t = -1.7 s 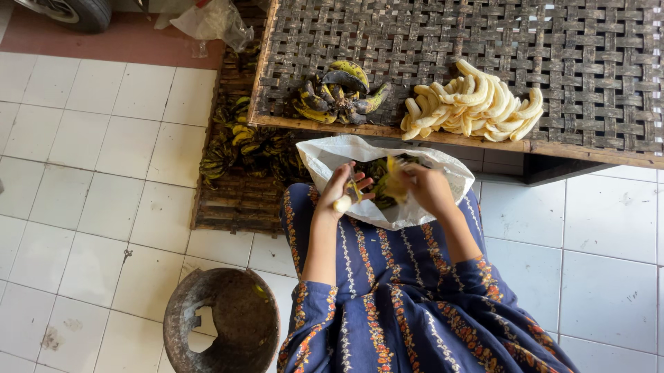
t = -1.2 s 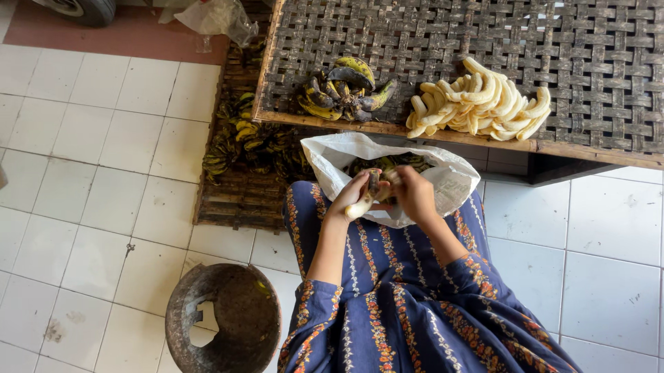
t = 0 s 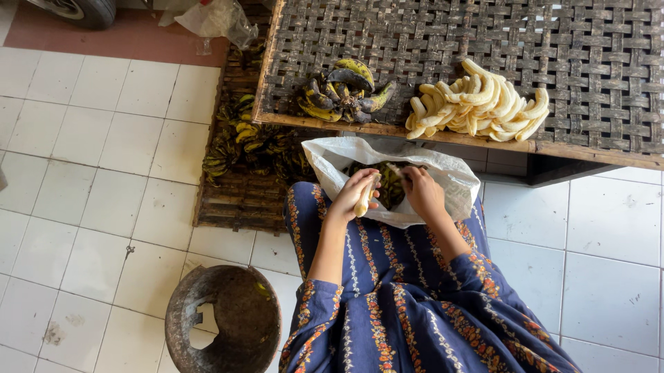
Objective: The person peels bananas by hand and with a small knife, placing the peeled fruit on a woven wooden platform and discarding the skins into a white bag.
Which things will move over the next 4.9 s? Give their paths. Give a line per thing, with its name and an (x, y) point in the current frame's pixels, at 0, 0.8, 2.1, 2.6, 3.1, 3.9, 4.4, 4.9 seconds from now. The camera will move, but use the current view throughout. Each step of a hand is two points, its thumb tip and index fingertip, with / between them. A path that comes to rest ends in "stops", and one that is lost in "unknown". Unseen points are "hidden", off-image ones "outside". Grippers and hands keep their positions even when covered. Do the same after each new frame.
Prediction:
pale peeled banana: (365, 195) (361, 193) (344, 195) (356, 201) (363, 205) (373, 209) (400, 107) (397, 110)
left hand: (371, 175)/(378, 172) (359, 170)/(369, 163) (319, 175)/(324, 168) (329, 177)/(339, 171) (348, 179)/(357, 176) (363, 186)/(366, 183) (372, 138)/(369, 127) (371, 106)/(370, 91)
right hand: (401, 179)/(405, 170) (394, 208)/(390, 207) (366, 221)/(357, 197) (370, 216)/(361, 191) (371, 205)/(361, 183) (375, 222)/(376, 197) (400, 124)/(405, 109) (441, 138)/(441, 129)

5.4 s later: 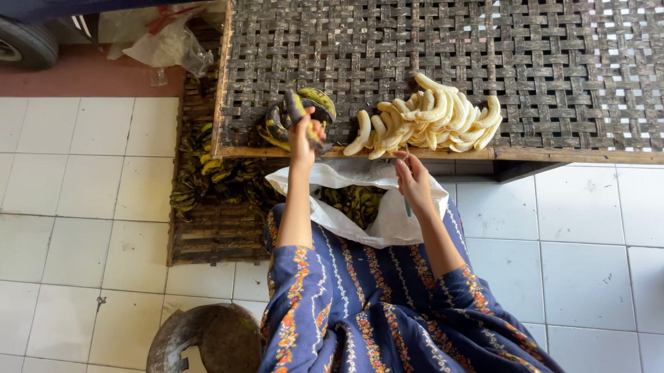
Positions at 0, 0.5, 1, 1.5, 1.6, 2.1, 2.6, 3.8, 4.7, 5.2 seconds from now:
small knife with green handle: (406, 189) (353, 186) (366, 202) (379, 218) (379, 218) (376, 218) (357, 207) (379, 209) (390, 209) (368, 197)
mottled yellow banana: (302, 117) (343, 193) (347, 203) (350, 209) (349, 208) (343, 201) (299, 201) (347, 215) (335, 228) (319, 211)
left hand: (307, 116)/(315, 111) (350, 196)/(343, 176) (343, 205)/(348, 189) (361, 218)/(353, 193) (359, 218)/(351, 192) (345, 208)/(341, 186) (283, 200)/(282, 181) (344, 216)/(338, 188) (333, 202)/(339, 184) (303, 192)/(308, 184)
right hand: (399, 161)/(393, 154) (360, 195)/(357, 169) (363, 189)/(369, 188) (374, 189)/(361, 201) (373, 190)/(360, 201) (371, 193)/(361, 207) (363, 206)/(360, 216) (374, 194)/(367, 199) (382, 189)/(385, 199) (366, 209)/(372, 192)

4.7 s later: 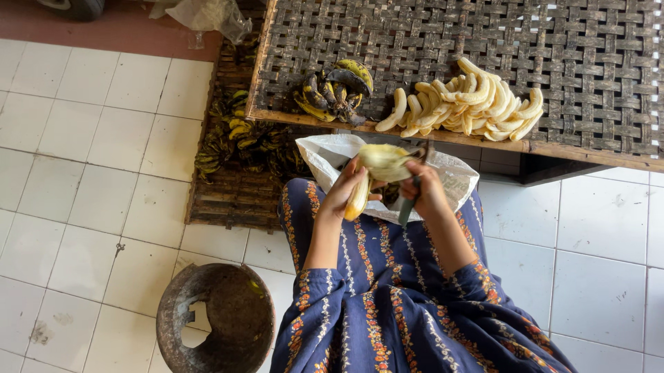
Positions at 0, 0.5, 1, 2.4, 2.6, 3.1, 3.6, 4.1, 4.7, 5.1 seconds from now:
small knife with green handle: (415, 184) (393, 172) hidden hidden (439, 200) (414, 172) (422, 158) (431, 143) (396, 153) (374, 160)
mottled yellow banana: (359, 195) (343, 180) (345, 185) (374, 195) (374, 192) (394, 142) (407, 107) (401, 108) stops
blackened banana: (348, 79) (348, 79) (348, 79) (348, 79) (348, 79) (348, 79) (348, 79) (341, 74) (345, 111) (368, 165)
left hand: (360, 170)/(367, 155) (329, 161)/(334, 155) (327, 165)/(336, 162) (360, 171)/(377, 162) (365, 171)/(378, 166) (371, 147)/(363, 140) (362, 124)/(363, 108) (362, 93)/(366, 74) (329, 94)/(344, 99) (375, 176)/(370, 159)
right hand: (410, 164)/(411, 174) (390, 182)/(398, 168) (374, 215)/(363, 193) (378, 187)/(374, 161) (398, 169)/(399, 144) (397, 148)/(399, 141) (406, 130)/(412, 112) (420, 141)/(423, 127) (416, 145)/(416, 124) (381, 169)/(381, 148)

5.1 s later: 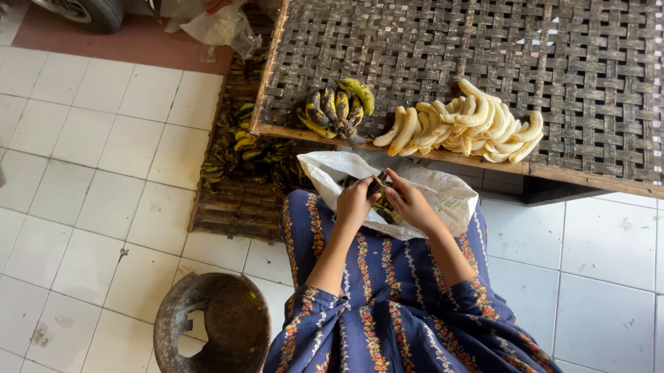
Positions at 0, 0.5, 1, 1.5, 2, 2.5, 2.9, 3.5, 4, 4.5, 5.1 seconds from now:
small knife with green handle: (380, 180) (398, 198) (393, 204) (409, 204) (406, 197) (403, 191) (412, 195) hidden hidden hidden hidden
blackened banana: (373, 185) (378, 190) (344, 176) (301, 173) (361, 186) (375, 190) (381, 188) (362, 180) (364, 183) (379, 185) (341, 189)
left hand: (379, 196)/(375, 179) (378, 194)/(379, 181) (328, 170)/(329, 155) (279, 169)/(285, 160) (348, 169)/(353, 164) (383, 189)/(377, 162) (377, 194)/(369, 159) (361, 178)/(343, 163) (361, 182)/(342, 174) (376, 190)/(361, 168) (336, 170)/(345, 164)
right hand: (386, 190)/(386, 168) (395, 174)/(389, 183) (396, 180)/(389, 193) (413, 187)/(404, 195) (376, 202)/(383, 179) (393, 198)/(392, 193) (407, 182)/(403, 189) (400, 184)/(400, 166) (380, 203)/(386, 177) (387, 200)/(385, 194) (401, 210)/(405, 190)

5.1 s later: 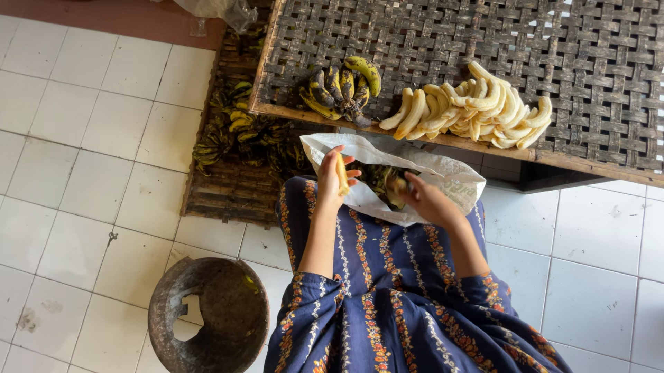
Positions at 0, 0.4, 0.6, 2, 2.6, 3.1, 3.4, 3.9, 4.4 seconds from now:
small knife with green handle: hidden hidden hidden (401, 153) (435, 136) (443, 142) (439, 144) (415, 164) hidden
blackened banana: (340, 174) (351, 179) (354, 182) (383, 159) (425, 105) stops
yellow-green banana: (366, 70) (366, 70) (366, 70) (366, 70) (366, 70) (364, 67) (358, 85) (383, 164) (369, 164)
left hand: (335, 154)/(344, 148) (338, 165)/(347, 158) (339, 170)/(348, 165) (370, 160)/(366, 151) (381, 102)/(385, 82) (380, 81)/(374, 72) (325, 80)/(336, 70) (382, 171)/(378, 159) (374, 164)/(373, 150)
right hand: (401, 196)/(405, 176) (373, 202)/(366, 181) (368, 201)/(361, 178) (394, 159)/(396, 149) (430, 136)/(438, 122) (436, 140)/(444, 127) (432, 143)/(438, 130) (389, 172)/(390, 146) (398, 163)/(397, 173)

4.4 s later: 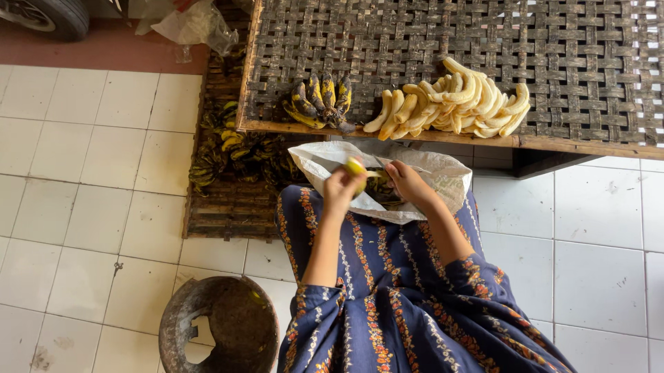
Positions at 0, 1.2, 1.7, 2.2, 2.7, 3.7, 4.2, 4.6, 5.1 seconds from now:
small knife with green handle: hidden (389, 184) (419, 167) (346, 201) (350, 209) (394, 175) (405, 154) (414, 138) (428, 139)
yellow-green banana: (356, 173) (362, 179) (338, 186) (328, 184) (336, 193) (366, 203) (406, 110) (413, 101) (413, 101)
dark spotted banana: (344, 95) (344, 95) (344, 95) (344, 95) (344, 95) (344, 95) (344, 95) (344, 95) (364, 112)
left hand: (362, 172)/(360, 159) (362, 180)/(344, 146) (345, 166)/(346, 151) (310, 166)/(312, 158) (310, 177)/(318, 171) (357, 174)/(366, 173) (378, 169)/(359, 148) (358, 132)/(355, 108) (351, 115)/(347, 113)
right hand: (387, 168)/(388, 178) (378, 170)/(375, 179) (406, 160)/(404, 170) (353, 209)/(341, 191) (354, 209)/(343, 188) (382, 178)/(384, 158) (406, 132)/(413, 119) (409, 138)/(417, 112) (423, 138)/(427, 123)

